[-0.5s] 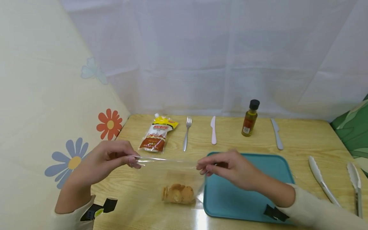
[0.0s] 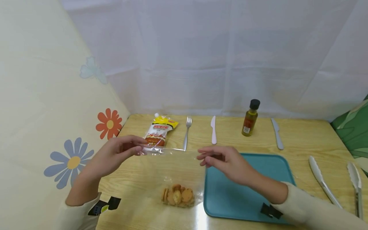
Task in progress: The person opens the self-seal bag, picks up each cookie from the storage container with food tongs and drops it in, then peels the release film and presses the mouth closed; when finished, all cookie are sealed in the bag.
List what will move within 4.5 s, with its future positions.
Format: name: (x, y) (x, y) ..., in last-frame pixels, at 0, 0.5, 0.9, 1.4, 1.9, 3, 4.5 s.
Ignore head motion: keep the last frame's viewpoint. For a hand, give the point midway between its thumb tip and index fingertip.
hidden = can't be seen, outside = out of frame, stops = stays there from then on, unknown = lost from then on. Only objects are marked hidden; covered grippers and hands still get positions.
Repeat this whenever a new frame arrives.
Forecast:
clear self-seal bag with cookies: (175, 179) (178, 170) (180, 171) (179, 175) (178, 185) (175, 189) (176, 189)
left hand: (133, 147) (143, 142) (168, 148) (173, 150) unknown
right hand: (189, 154) (188, 145) (181, 146) (178, 151) (177, 163) (171, 174) (171, 174)

